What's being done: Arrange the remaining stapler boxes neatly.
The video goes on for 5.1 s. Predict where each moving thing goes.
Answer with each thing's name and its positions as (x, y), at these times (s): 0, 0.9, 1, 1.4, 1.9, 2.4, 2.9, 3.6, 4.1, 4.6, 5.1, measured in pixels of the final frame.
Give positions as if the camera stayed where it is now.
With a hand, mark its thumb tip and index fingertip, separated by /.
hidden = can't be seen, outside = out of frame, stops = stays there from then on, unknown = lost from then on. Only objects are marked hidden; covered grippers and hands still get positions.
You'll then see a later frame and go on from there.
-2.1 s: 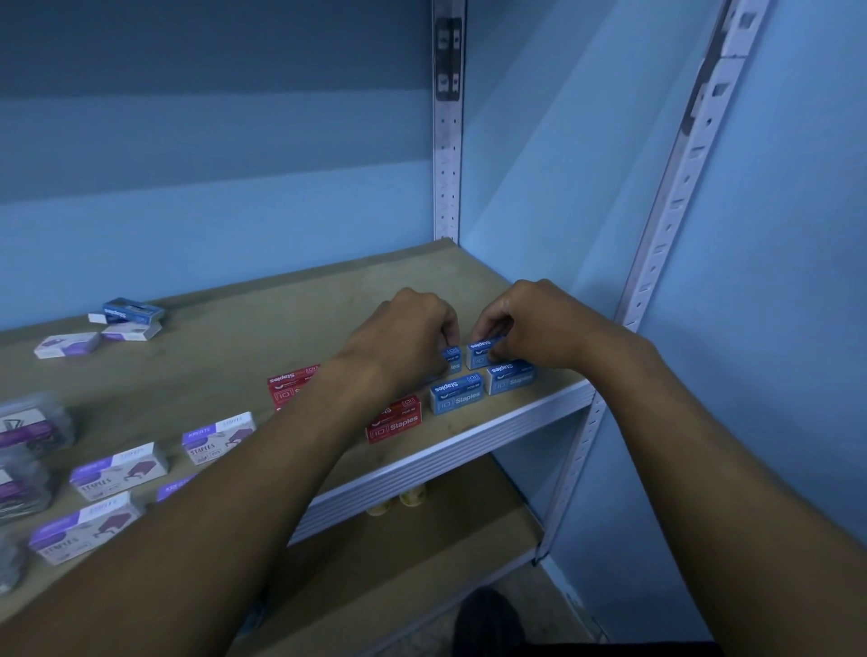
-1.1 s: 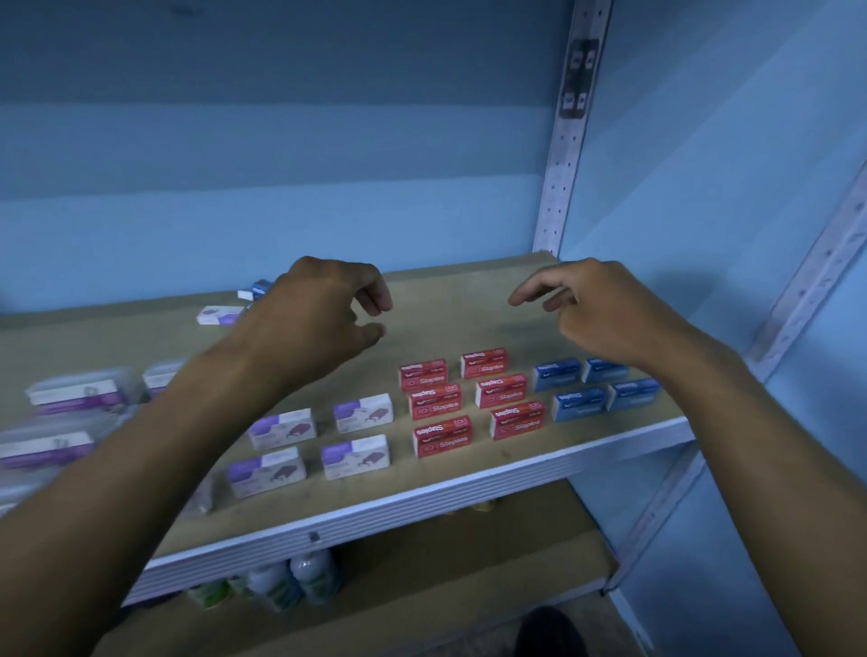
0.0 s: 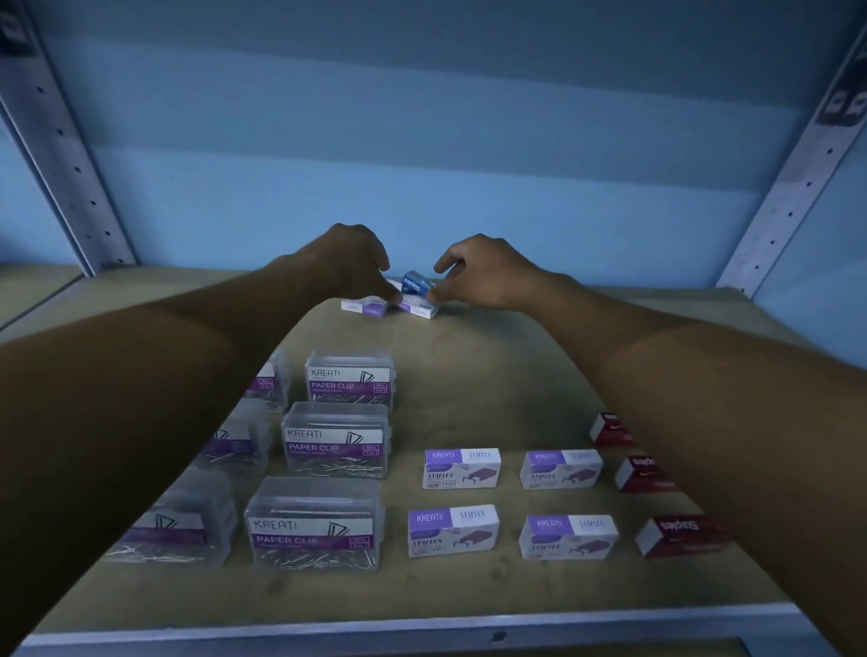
small blue staple box: (396, 284) (418, 278) (431, 291) (466, 344) (477, 402) (487, 403) (490, 396) (750, 367) (825, 407) (808, 429) (807, 432)
small blue staple box: (420, 284) (476, 274) (487, 301) (517, 371) (535, 409) (538, 412) (538, 402) (811, 383) outside (860, 433) (866, 433)
left hand: (406, 290)/(384, 269) (404, 253)/(395, 278) (415, 262)/(405, 292) (456, 326)/(434, 330) (462, 391)/(446, 379) (493, 402)/(507, 358) (485, 394)/(500, 377) (745, 365)/(749, 336) (817, 405)/(820, 331) (798, 427)/(806, 360) (817, 401)/(810, 340)
right hand: (426, 296)/(437, 268) (502, 277)/(486, 289) (513, 299)/(499, 307) (545, 356)/(525, 358) (556, 394)/(539, 392) (549, 405)/(535, 365) (554, 401)/(535, 387) (830, 391)/(808, 366) outside/(862, 399) outside/(843, 412) outside/(848, 362)

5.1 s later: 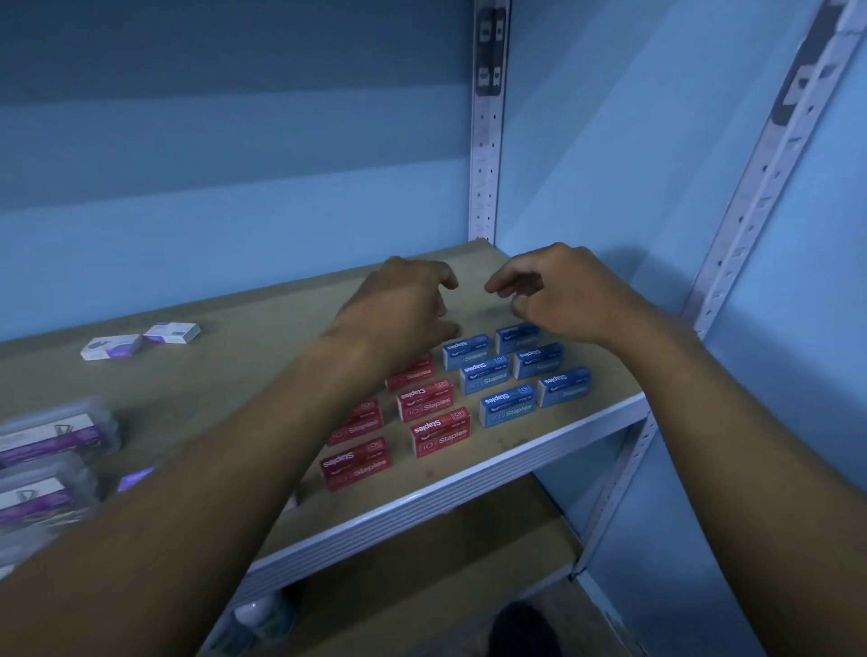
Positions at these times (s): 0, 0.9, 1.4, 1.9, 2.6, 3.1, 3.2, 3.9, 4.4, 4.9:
white and purple staple box: (111, 347) (111, 347) (111, 347) (114, 347) (139, 331) (159, 355) (170, 370) (178, 435) (172, 438) (184, 436)
white and purple staple box: (172, 333) (172, 333) (172, 333) (158, 332) (199, 344) (251, 371) (257, 382) (260, 411) stops
left hand: (462, 327)/(458, 281) (137, 361)/(139, 332) (68, 359)/(90, 325) (111, 355)/(120, 328) (157, 332)/(148, 318) (174, 332)/(137, 333) (178, 347)/(144, 350) (167, 418)/(145, 418) (181, 425)/(183, 388) (193, 431)/(205, 412)
right hand: (520, 302)/(486, 290) (238, 340)/(212, 330) (166, 327)/(152, 304) (165, 337)/(159, 322) (206, 334)/(197, 337) (262, 352)/(244, 361) (269, 364)/(251, 371) (272, 393)/(252, 402) (265, 394)/(237, 382) (268, 406)/(240, 405)

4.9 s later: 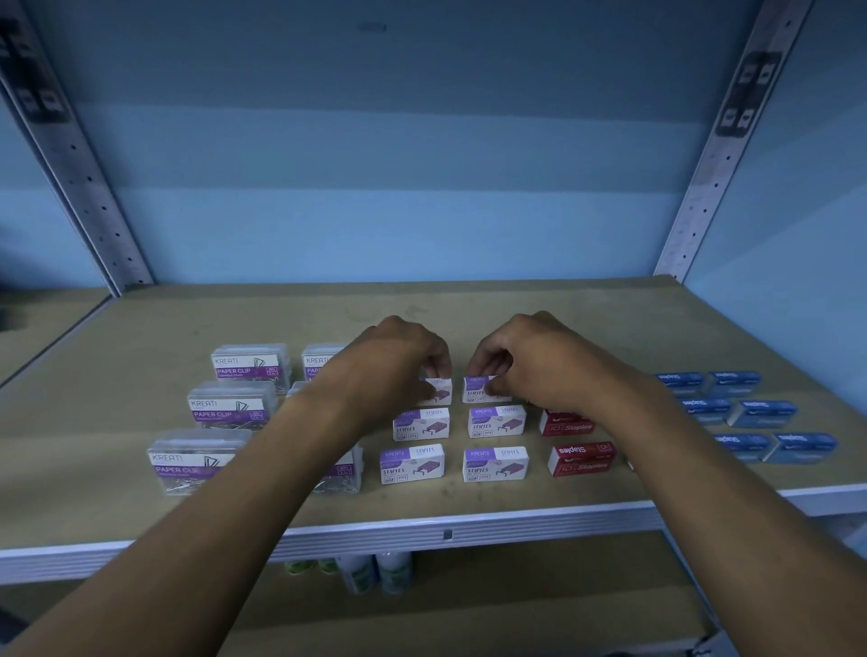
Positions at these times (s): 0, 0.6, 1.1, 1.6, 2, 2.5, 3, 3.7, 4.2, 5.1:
small blue staple box: (706, 412) (706, 412) (706, 412) (706, 412) (706, 412) (706, 412) (706, 412) (706, 412) (702, 410) (741, 426)
small blue staple box: (763, 413) (763, 413) (763, 413) (763, 413) (763, 413) (763, 413) (763, 413) (763, 413) (761, 414) (788, 428)
left hand: (436, 389)/(447, 377) (435, 389)/(451, 361) (589, 399)/(596, 368) (740, 448)/(728, 416) (763, 448)/(741, 416) (767, 450)/(753, 423) (763, 446)/(749, 420) (744, 403)/(719, 376) (725, 401)/(695, 383) (755, 417)/(733, 399)
right hand: (492, 385)/(471, 378) (492, 384)/(469, 353) (658, 377)/(624, 353) (785, 430)/(754, 396) (800, 460)/(772, 431) (796, 458)/(768, 432) (795, 459)/(767, 428) (798, 407)/(772, 387) (766, 414)/(749, 392) (790, 421)/(765, 407)

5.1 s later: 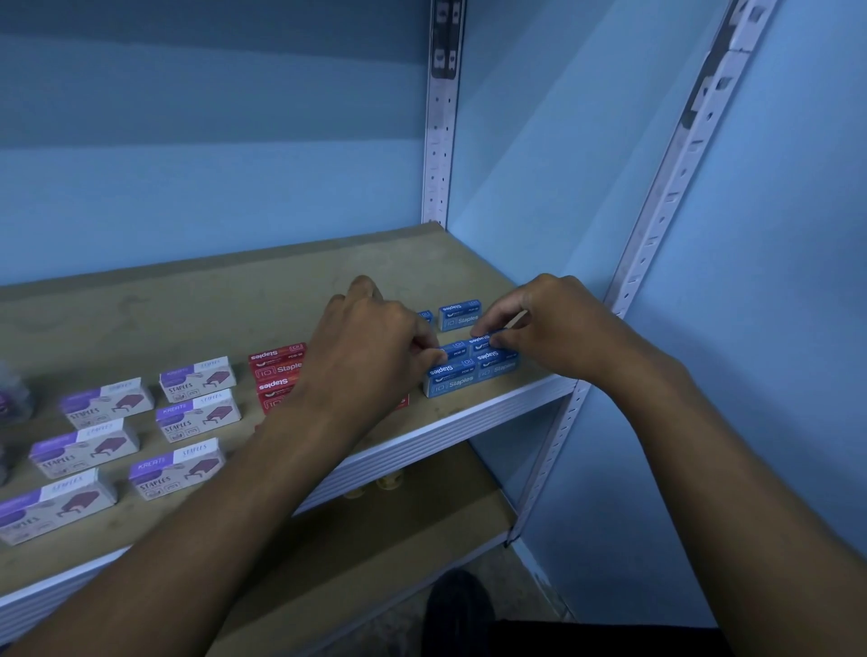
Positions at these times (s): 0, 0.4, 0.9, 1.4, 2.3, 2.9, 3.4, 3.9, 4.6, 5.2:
small blue staple box: (424, 318) (424, 318) (424, 318) (424, 318) (413, 326) (437, 333) (445, 344) stops
small blue staple box: (459, 314) (459, 314) (459, 314) (459, 314) (460, 317) (478, 322) (483, 335) stops
left hand: (451, 344)/(441, 331) (464, 340)/(441, 343) (471, 369)/(451, 348) (477, 365)/(443, 327) (412, 318)/(405, 303) (429, 330)/(432, 324) (441, 341)/(435, 338) (443, 337)/(439, 341) (448, 339)/(439, 341) (473, 379)/(452, 342)
right hand: (490, 339)/(472, 331) (511, 345)/(467, 332) (494, 368)/(468, 348) (499, 361)/(465, 322) (466, 315)/(445, 306) (483, 318)/(465, 312) (483, 332)/(467, 327) (487, 331)/(469, 328) (490, 320)/(464, 331) (501, 367)/(466, 341)

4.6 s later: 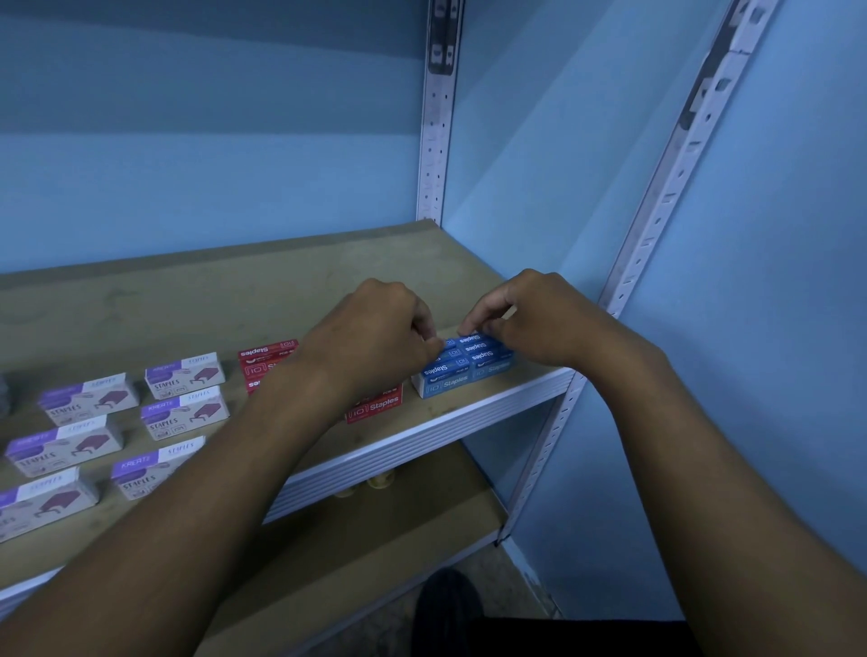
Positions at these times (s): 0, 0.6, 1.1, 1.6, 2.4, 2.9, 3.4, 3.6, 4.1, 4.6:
small red staple box: (262, 388) (262, 388) (262, 388) (262, 388) (262, 388) (274, 389) (277, 387) (276, 386) (276, 398) (283, 403)
left hand: (442, 337)/(433, 339) (467, 378)/(446, 341) (464, 372)/(447, 341) (452, 357)/(431, 312) (299, 374)/(309, 349) (300, 375)/(316, 354) (290, 375)/(313, 352) (292, 373)/(316, 351) (296, 384)/(321, 357) (299, 386)/(325, 364)
right hand: (485, 319)/(458, 330) (495, 366)/(460, 340) (486, 368)/(458, 341) (497, 350)/(447, 318) (370, 355)/(342, 334) (360, 364)/(335, 347) (365, 359)/(336, 354) (366, 353)/(339, 347) (371, 367)/(345, 363) (374, 362)/(343, 375)

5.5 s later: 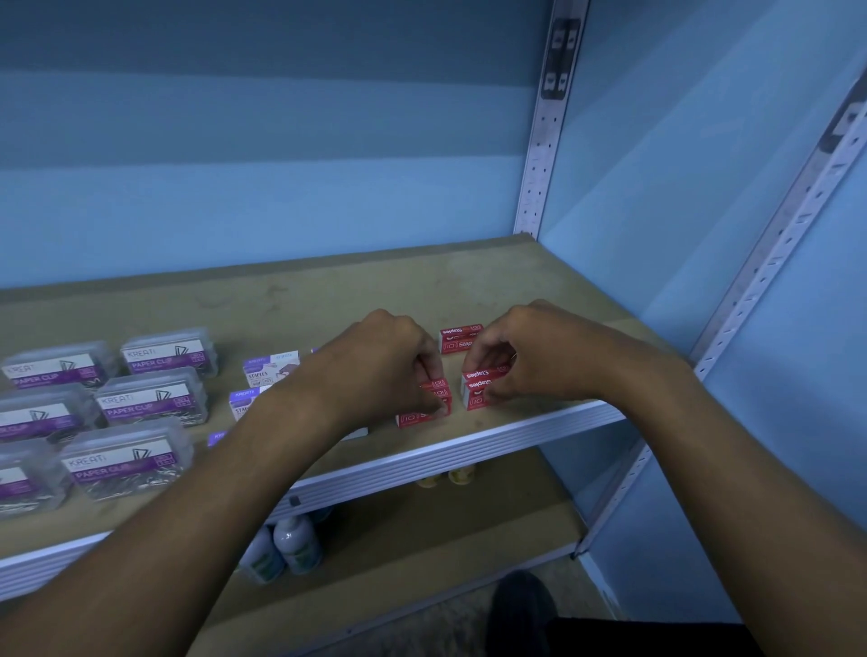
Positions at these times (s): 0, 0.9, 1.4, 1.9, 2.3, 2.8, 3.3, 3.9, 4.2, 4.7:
small red staple box: (409, 347) (409, 347) (409, 347) (409, 347) (414, 348) (431, 355) (433, 375) stops
small red staple box: (461, 337) (461, 337) (461, 337) (461, 337) (460, 340) (471, 348) (473, 369) stops
left hand: (447, 405)/(444, 378) (457, 400)/(454, 370) (464, 377)/(448, 349) (408, 340)/(411, 313) (409, 345)/(421, 333) (428, 356)/(439, 338) (432, 366)/(444, 358) (470, 397)/(453, 360) (453, 407)/(446, 361) (452, 401)/(446, 360)
right hand: (482, 397)/(464, 374) (473, 394)/(453, 373) (467, 353)/(454, 337) (459, 332)/(437, 298) (460, 335)/(440, 331) (473, 340)/(453, 335) (474, 357)/(449, 359) (464, 407)/(443, 353) (486, 399)/(450, 368) (486, 392)/(449, 371)

